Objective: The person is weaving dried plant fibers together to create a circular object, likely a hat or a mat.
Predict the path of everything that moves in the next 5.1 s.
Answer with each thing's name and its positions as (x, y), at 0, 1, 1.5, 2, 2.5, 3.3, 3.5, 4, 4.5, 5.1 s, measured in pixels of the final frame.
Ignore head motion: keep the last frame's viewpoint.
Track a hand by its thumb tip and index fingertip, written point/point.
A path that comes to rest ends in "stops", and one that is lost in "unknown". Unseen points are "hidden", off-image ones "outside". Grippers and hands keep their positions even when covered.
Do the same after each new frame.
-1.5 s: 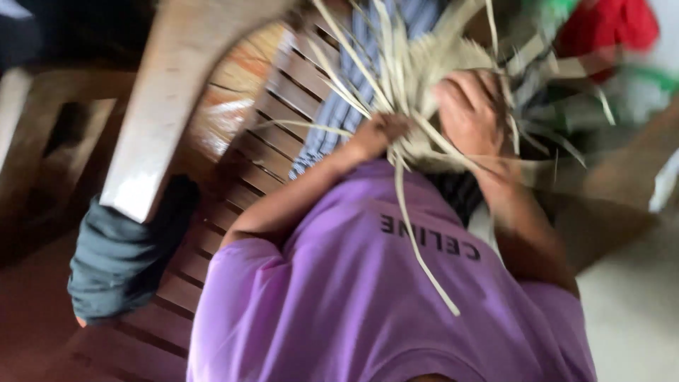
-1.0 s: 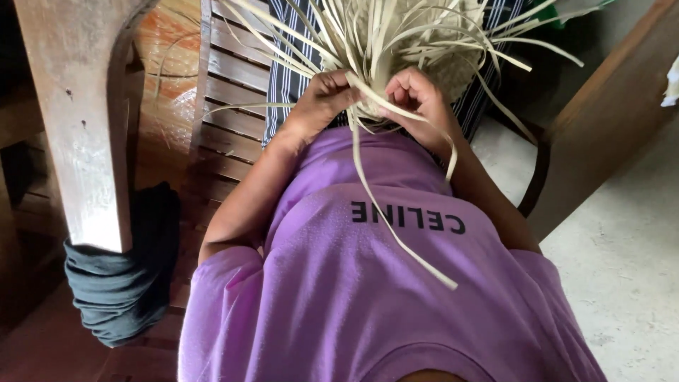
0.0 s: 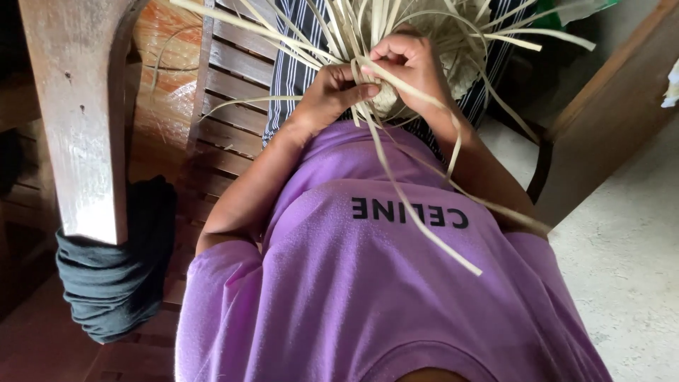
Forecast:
partly woven straw hat: (412, 51) (411, 52) (421, 50) (417, 45) (421, 34) (420, 35) (422, 36) (418, 39) (450, 33) (444, 42)
left hand: (377, 92)/(382, 87) (377, 75)/(384, 83) (385, 72)/(373, 89) (385, 76)/(374, 95) (385, 48)/(389, 66) unknown
right hand: (360, 66)/(370, 65) (364, 129)/(356, 103) (488, 86)/(564, 39) (408, 100)/(403, 98) (403, 79)/(405, 51) (397, 76)/(368, 53) (401, 71)/(370, 56) (390, 65)/(378, 62) (429, 39)/(428, 35) (412, 64)/(409, 53)

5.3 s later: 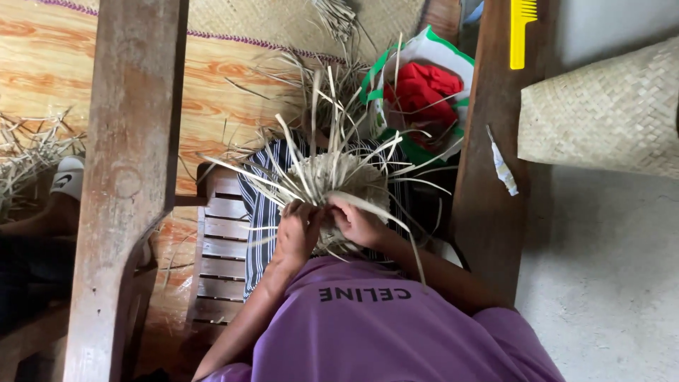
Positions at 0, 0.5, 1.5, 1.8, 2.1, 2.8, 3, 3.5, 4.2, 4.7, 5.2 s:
left hand: (321, 215)/(318, 218) (328, 217)/(321, 225) (326, 201)/(323, 210) (305, 203)/(309, 197) (301, 214)/(306, 209) (307, 210)/(308, 200) (312, 210)/(313, 203) (307, 212)/(305, 212) (301, 211)/(302, 218) (300, 213)/(299, 215) (303, 212)/(299, 223)
right hand: (329, 213)/(323, 206) (325, 224)/(335, 216) (331, 209)/(336, 202) (336, 210)/(336, 199) (335, 214)/(337, 209) (322, 207)/(326, 203) (328, 206)/(332, 198) (329, 211)/(332, 212) (317, 212)/(314, 205) (320, 209)/(317, 200) (317, 212)/(321, 196)

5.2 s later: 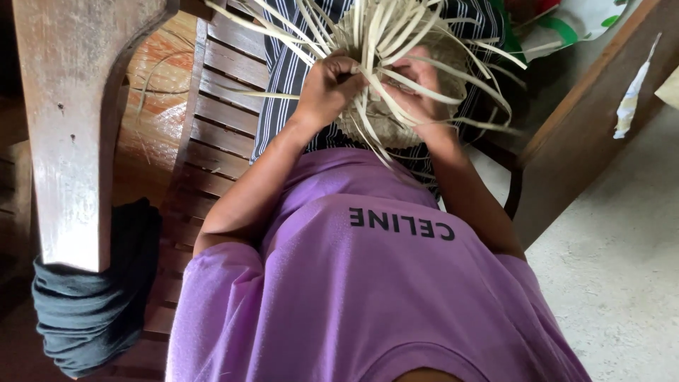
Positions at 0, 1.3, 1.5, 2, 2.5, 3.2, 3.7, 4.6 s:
partly woven straw hat: (397, 70) (395, 89) (396, 88) (399, 89) (400, 84) (395, 89) (392, 91) (379, 89)
left hand: (369, 79)/(361, 94) (365, 85)/(357, 96) (364, 86)/(347, 99) (378, 92)/(373, 102) (373, 81)/(375, 97) (363, 80)/(354, 100) (367, 93)/(367, 92) (339, 104)/(341, 107)
right hand: (382, 84)/(395, 62) (369, 58)/(399, 77) (375, 85)/(387, 78) (378, 89)/(391, 83) (374, 88)/(378, 89) (368, 104)/(367, 96) (380, 100)/(379, 95) (377, 90)/(376, 105)

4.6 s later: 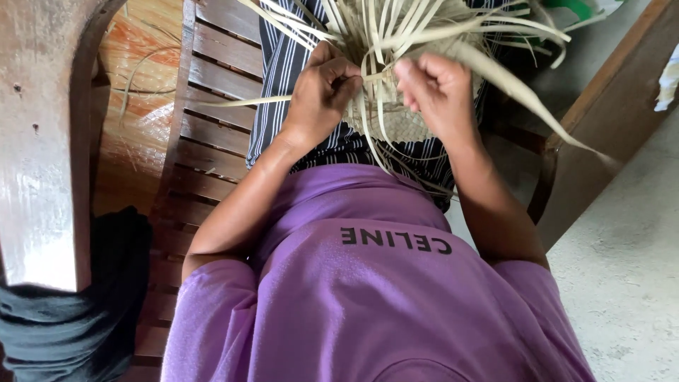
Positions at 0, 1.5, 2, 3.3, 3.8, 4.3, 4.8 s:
partly woven straw hat: (405, 64) (407, 61) (385, 50) (402, 71) (406, 73) stops
left hand: (357, 85)/(360, 88) (366, 83)/(366, 89) (355, 90)/(357, 87) (364, 86)/(371, 87) (386, 110)/(379, 106) (357, 89)/(372, 86) (372, 99)/(376, 102)
right hand: (404, 65)/(401, 83) (377, 94)/(372, 84) (356, 77)/(351, 72) (393, 75)/(396, 95) (365, 77)/(372, 74) (373, 93)/(382, 95) (368, 120)/(375, 104)

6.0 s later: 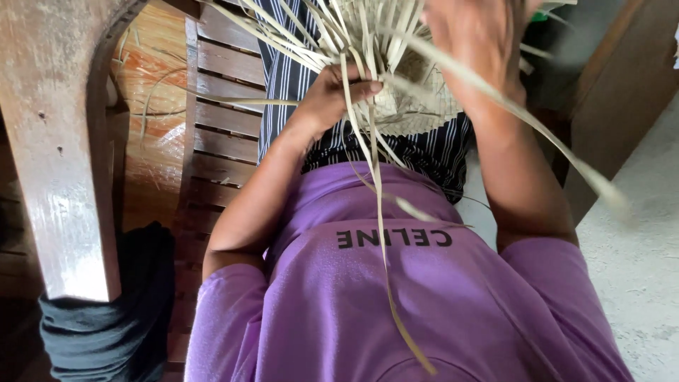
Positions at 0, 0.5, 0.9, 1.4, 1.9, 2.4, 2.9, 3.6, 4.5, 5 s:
partly woven straw hat: (405, 58) (407, 64) (405, 64) (408, 65) (404, 64) (406, 67) (406, 63) (412, 57) (420, 55) (416, 53)
left hand: (382, 87)/(381, 89) (379, 82)/(379, 91) (377, 76)/(380, 89) (389, 63)/(367, 85) (399, 85)/(384, 83) (387, 58)/(384, 69) (344, 76)/(357, 80) (372, 92)/(370, 81) (383, 86)/(387, 81) (382, 149)/(360, 148)
right hand: (437, 6)/(447, 28) (373, 73)/(386, 67) (379, 95)/(384, 100) (431, 94)/(424, 98) (520, 60)/(503, 70) (384, 130)/(396, 139) (400, 111)/(397, 125) (379, 123)/(396, 117) (322, 141)/(325, 149) (400, 85)/(398, 87)

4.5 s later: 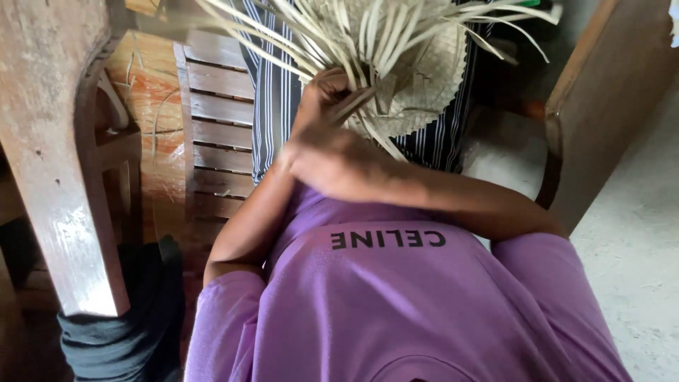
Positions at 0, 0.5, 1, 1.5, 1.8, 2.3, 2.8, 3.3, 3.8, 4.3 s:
left hand: (357, 93)/(362, 88) (356, 157)/(336, 157) (361, 101)/(356, 95) (362, 108)/(359, 105) (356, 115)/(354, 112) (243, 125)/(251, 118) (351, 124)/(349, 122) (384, 99)/(387, 98) (352, 96)/(354, 98) (359, 99)/(364, 99)
right hand: (292, 154)/(295, 163) (375, 90)/(373, 93) (369, 99)/(368, 90) (373, 102)/(364, 95) (373, 107)/(362, 106) (375, 105)/(360, 105) (382, 107)/(377, 109) (392, 116)/(387, 80) (377, 103)/(393, 65) (375, 101)/(371, 93)

